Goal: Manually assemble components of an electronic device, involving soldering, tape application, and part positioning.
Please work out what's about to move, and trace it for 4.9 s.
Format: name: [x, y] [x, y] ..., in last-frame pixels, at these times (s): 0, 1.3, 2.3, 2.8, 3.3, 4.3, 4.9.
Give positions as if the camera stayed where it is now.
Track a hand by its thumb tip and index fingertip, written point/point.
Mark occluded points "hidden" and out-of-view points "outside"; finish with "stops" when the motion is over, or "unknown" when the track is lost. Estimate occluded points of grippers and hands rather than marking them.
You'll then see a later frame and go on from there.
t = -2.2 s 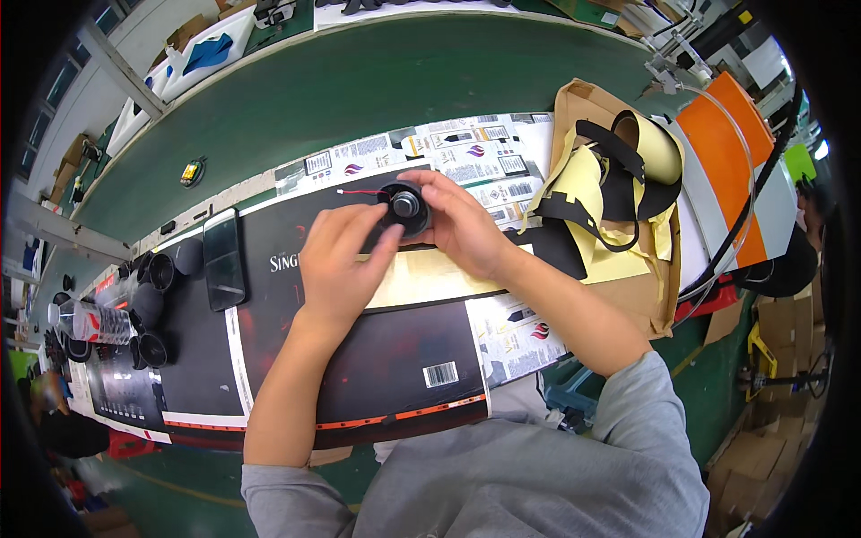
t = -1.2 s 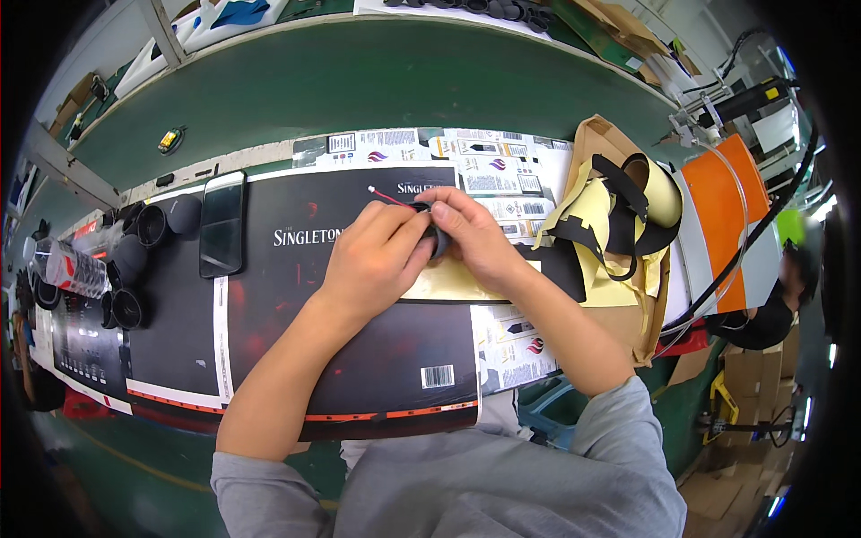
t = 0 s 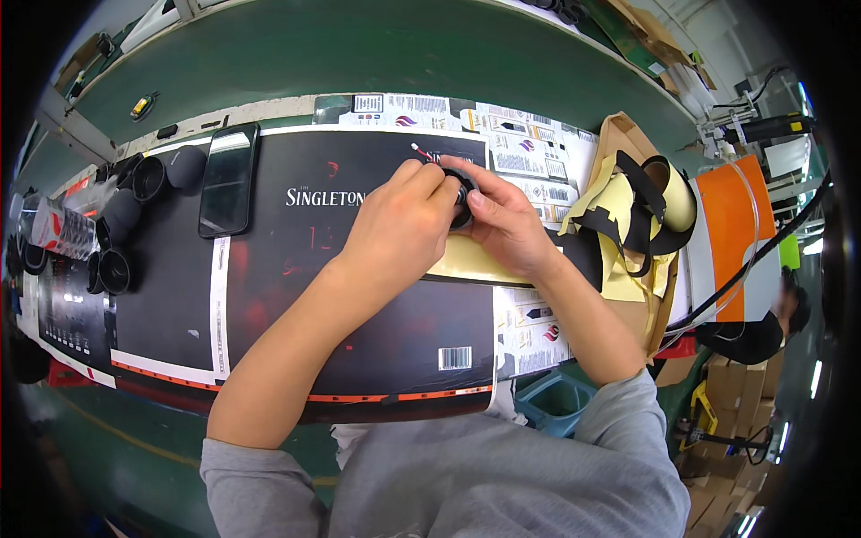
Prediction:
black cup housing with wired speaker: [455, 198] [462, 184] [442, 184] [445, 188] [476, 181] [451, 184] [454, 183]
left hand: [444, 209]/[449, 194] [428, 181]/[430, 166] [446, 195]/[441, 180] [447, 200]/[441, 187] [450, 188]/[455, 157] [436, 205]/[453, 184] [446, 209]/[458, 199]
right hand: [472, 189]/[442, 162] [492, 166]/[452, 155] [464, 183]/[441, 154] [460, 191]/[442, 161] [492, 180]/[459, 147] [455, 192]/[445, 152] [466, 185]/[453, 166]

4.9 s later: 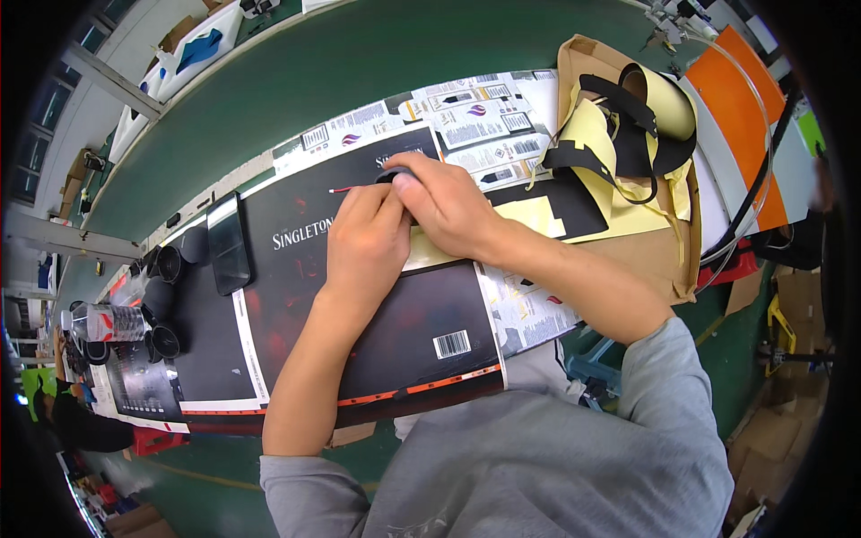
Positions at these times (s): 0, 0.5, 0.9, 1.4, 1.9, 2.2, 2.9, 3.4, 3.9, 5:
black cup housing with wired speaker: [396, 182] [421, 172] [400, 179] [395, 162] [388, 184] [388, 183] [395, 165] [385, 184] [398, 171] [323, 72]
left hand: [401, 206]/[404, 194] [354, 194]/[357, 173] [357, 190]/[360, 167] [319, 168]/[366, 155] [394, 197]/[411, 200] [393, 199]/[407, 202] [349, 183]/[355, 177] [383, 205]/[375, 179] [384, 198]/[378, 172] [453, 221]/[442, 217]
right hand: [401, 180]/[391, 166] [403, 173]/[384, 161] [417, 152]/[375, 156] [415, 159]/[396, 125] [443, 147]/[380, 150] [442, 147]/[380, 154] [433, 146]/[393, 142] [389, 201]/[384, 167] [395, 187]/[392, 158] [352, 58]/[378, 42]

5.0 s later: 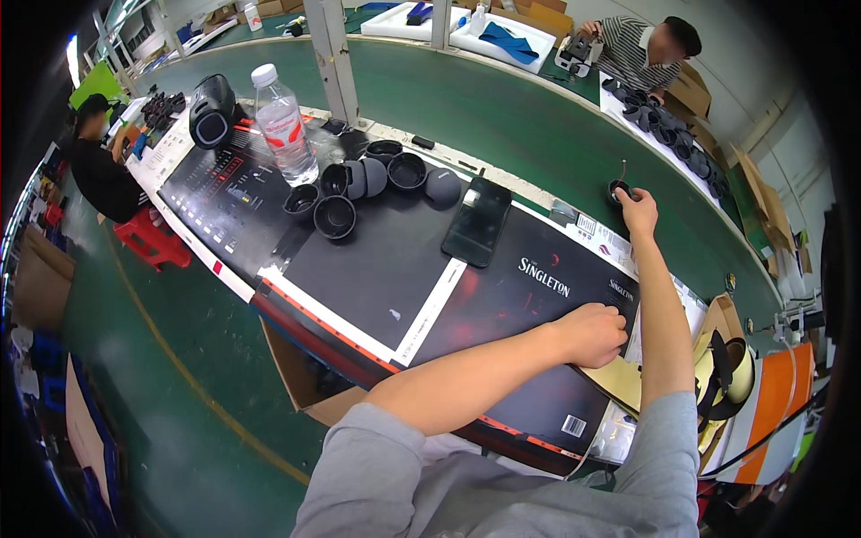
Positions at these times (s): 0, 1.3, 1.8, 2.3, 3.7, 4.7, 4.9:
black cup housing with wired speaker: [620, 192] [642, 193] stops
small speaker driver with red wire: hidden hidden [721, 296] [721, 296] [721, 296] [677, 319] [657, 320]
left hand: [615, 353]/[609, 345] [597, 316]/[597, 309] [591, 310]/[588, 302] [585, 334]/[586, 331] [590, 330]/[586, 326] [623, 292]/[626, 297] [615, 302]/[616, 304]
right hand: [619, 188]/[635, 191] [600, 372]/[607, 352] [627, 368]/[627, 339] [603, 362]/[608, 341] [630, 336]/[633, 324] [653, 327]/[653, 323] [638, 334]/[640, 330]

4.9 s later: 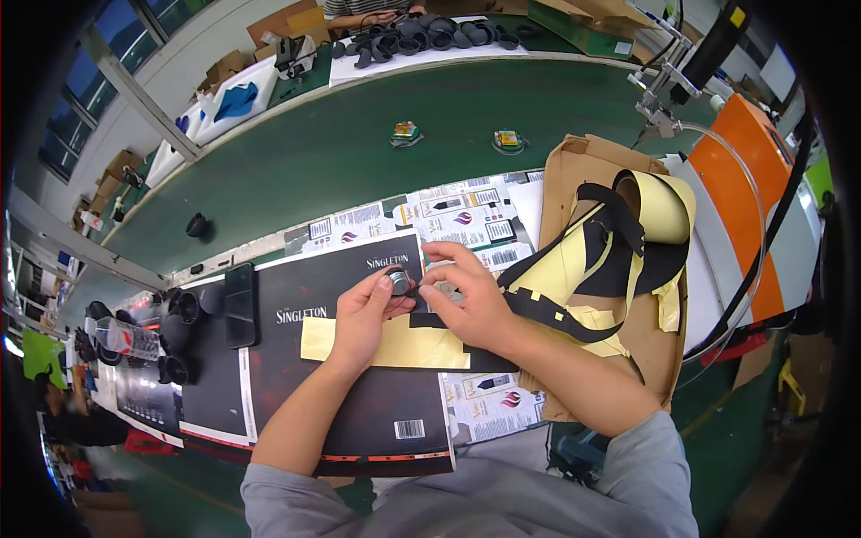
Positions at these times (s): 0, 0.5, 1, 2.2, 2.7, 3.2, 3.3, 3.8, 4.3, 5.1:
black cup housing: [175, 369] [175, 369] [175, 369] [188, 370] [182, 348] [395, 312] [398, 304] [385, 288] [405, 302] [416, 299]
small speaker driver with red wire: [398, 281] [402, 289] [419, 291] [433, 295] [441, 294] [449, 269] [445, 264] [423, 283] [400, 307] [412, 300]
left hand: [385, 278]/[403, 271] [402, 283]/[416, 272] [425, 288]/[429, 274] [179, 364]/[172, 359] [168, 353]/[171, 338] [410, 349]/[396, 274] [414, 338]/[400, 268] [357, 284]/[382, 257] [378, 293]/[400, 270] [390, 288]/[407, 263]
right hand: [426, 293]/[430, 284] [424, 296]/[434, 274] [430, 295]/[430, 267] [422, 295]/[427, 279] [417, 297]/[423, 282] [427, 277]/[434, 258] [435, 275]/[441, 257] [435, 297]/[437, 268] [412, 319]/[418, 301] [411, 297]/[430, 268]

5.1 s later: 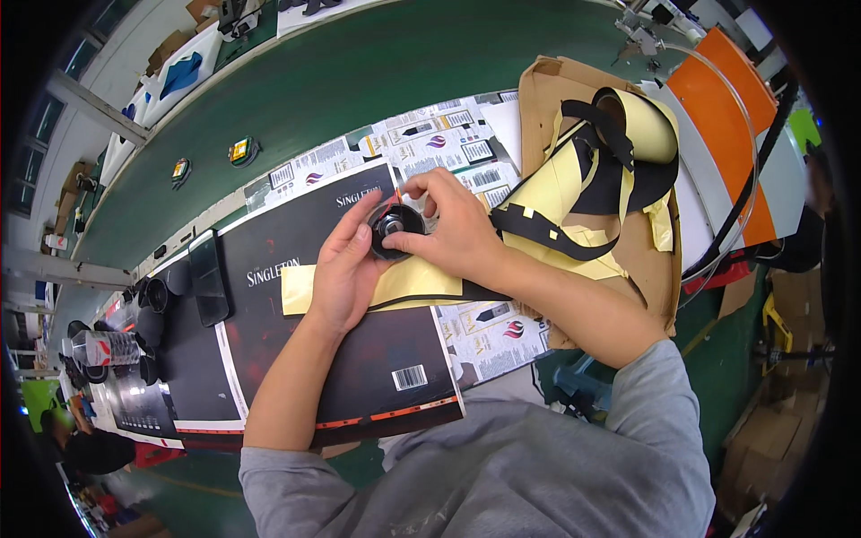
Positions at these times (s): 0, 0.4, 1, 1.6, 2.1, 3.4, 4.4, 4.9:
black cup housing: [397, 230] [396, 222] [387, 244] [374, 241] [358, 235] [354, 242] [378, 243] [384, 247]
small speaker driver with red wire: [394, 229] [396, 216] [383, 239] [370, 237] [357, 231] hidden [378, 241] [381, 242]
left hand: [366, 223]/[380, 195] [376, 245]/[363, 208] [368, 224]/[375, 223] [374, 227]/[381, 232] [393, 242]/[392, 217] [391, 243]/[394, 224] [387, 241]/[376, 207] [399, 236]/[388, 199]
right hand: [390, 231]/[406, 196] [400, 225]/[410, 196] [394, 247]/[396, 223] [398, 237]/[396, 219] [407, 213]/[392, 190] [410, 224]/[392, 193] [410, 236]/[381, 205] [396, 244]/[385, 222]

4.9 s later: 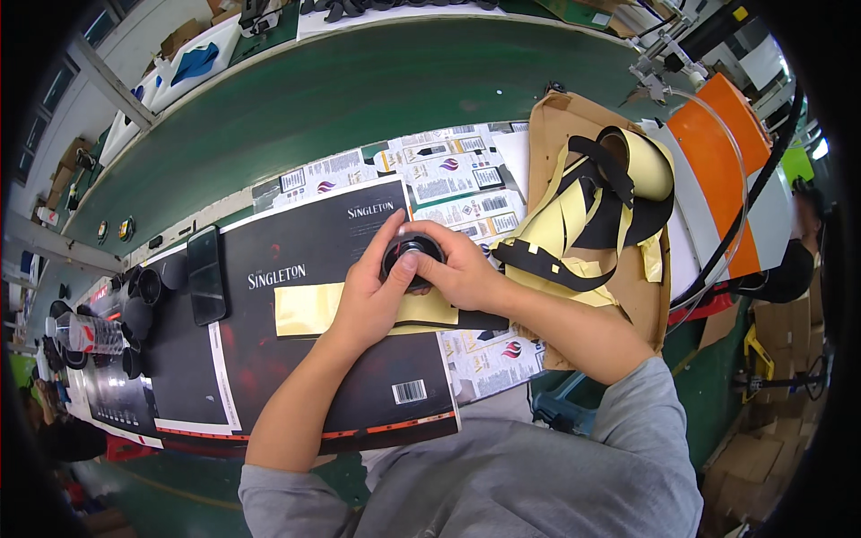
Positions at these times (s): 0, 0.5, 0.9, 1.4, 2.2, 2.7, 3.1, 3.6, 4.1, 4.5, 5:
black cup housing: [413, 261] [401, 243] [396, 251] [420, 226] [354, 200] [291, 115] [266, 135] stops
black cup housing: [175, 270] [175, 270] [175, 270] [175, 270] [175, 270] [175, 270] [175, 270] [175, 270] [175, 270] [155, 258] [350, 245]
small speaker driver with red wire: [412, 256] [402, 238] hidden hidden [352, 202] [289, 116] [266, 137] stops
small speaker driver with red wire: [556, 89] [556, 89] [556, 89] [556, 89] [556, 89] [556, 89] [418, 93] [347, 258] [369, 282] [388, 275] [450, 226]
left hand: [411, 252]/[400, 216] [396, 253]/[378, 223] [396, 267]/[387, 254] [387, 245]/[376, 219] [426, 286]/[425, 282] [428, 284]/[429, 282] [431, 284]/[429, 284] [361, 218]/[377, 209] [307, 209]/[305, 204] [177, 273]/[178, 242] [315, 255]/[337, 195]
right hand: [405, 260]/[394, 238] [420, 228]/[394, 210] [404, 269]/[388, 226] [420, 240]/[426, 183] [439, 184]/[427, 177] [377, 107]/[391, 98] [442, 95]/[450, 92] [398, 242]/[398, 222] [410, 266]/[399, 249] [400, 253]/[395, 235] [400, 230]/[399, 215]

